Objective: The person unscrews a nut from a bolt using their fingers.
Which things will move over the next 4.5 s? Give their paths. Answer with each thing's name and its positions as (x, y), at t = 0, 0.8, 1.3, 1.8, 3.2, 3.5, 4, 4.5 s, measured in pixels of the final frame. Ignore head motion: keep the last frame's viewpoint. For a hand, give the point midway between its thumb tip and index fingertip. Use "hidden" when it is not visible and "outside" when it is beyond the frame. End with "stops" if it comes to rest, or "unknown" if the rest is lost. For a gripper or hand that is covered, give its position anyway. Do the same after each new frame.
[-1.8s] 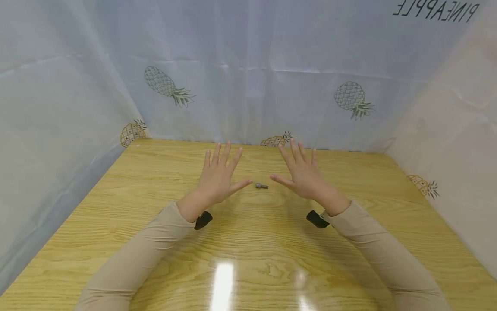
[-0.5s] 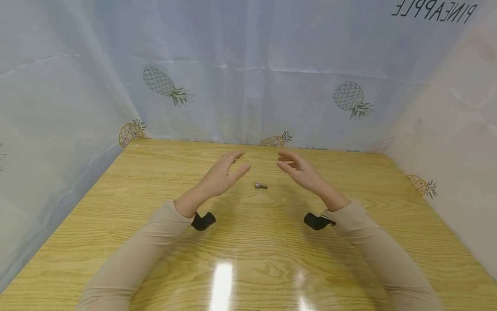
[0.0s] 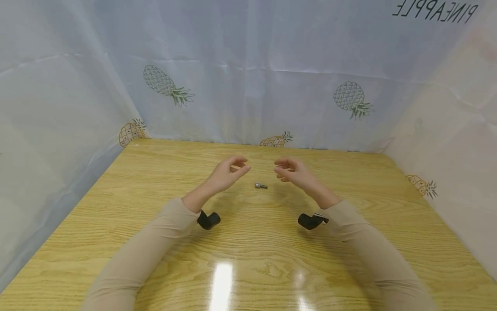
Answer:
silver metal bolt: (262, 186) (262, 186) (262, 186) (262, 186) (261, 183) (261, 180) (262, 174) (263, 170)
small silver hex nut: (259, 186) (259, 186) (259, 186) (259, 186) (258, 183) (258, 180) (260, 174) (260, 170)
left hand: (249, 164) (255, 176) (256, 183) (258, 186) (257, 184) (257, 181) (258, 174) (258, 169)
right hand: (274, 166) (269, 179) (267, 183) (266, 187) (265, 186) (265, 182) (267, 176) (267, 171)

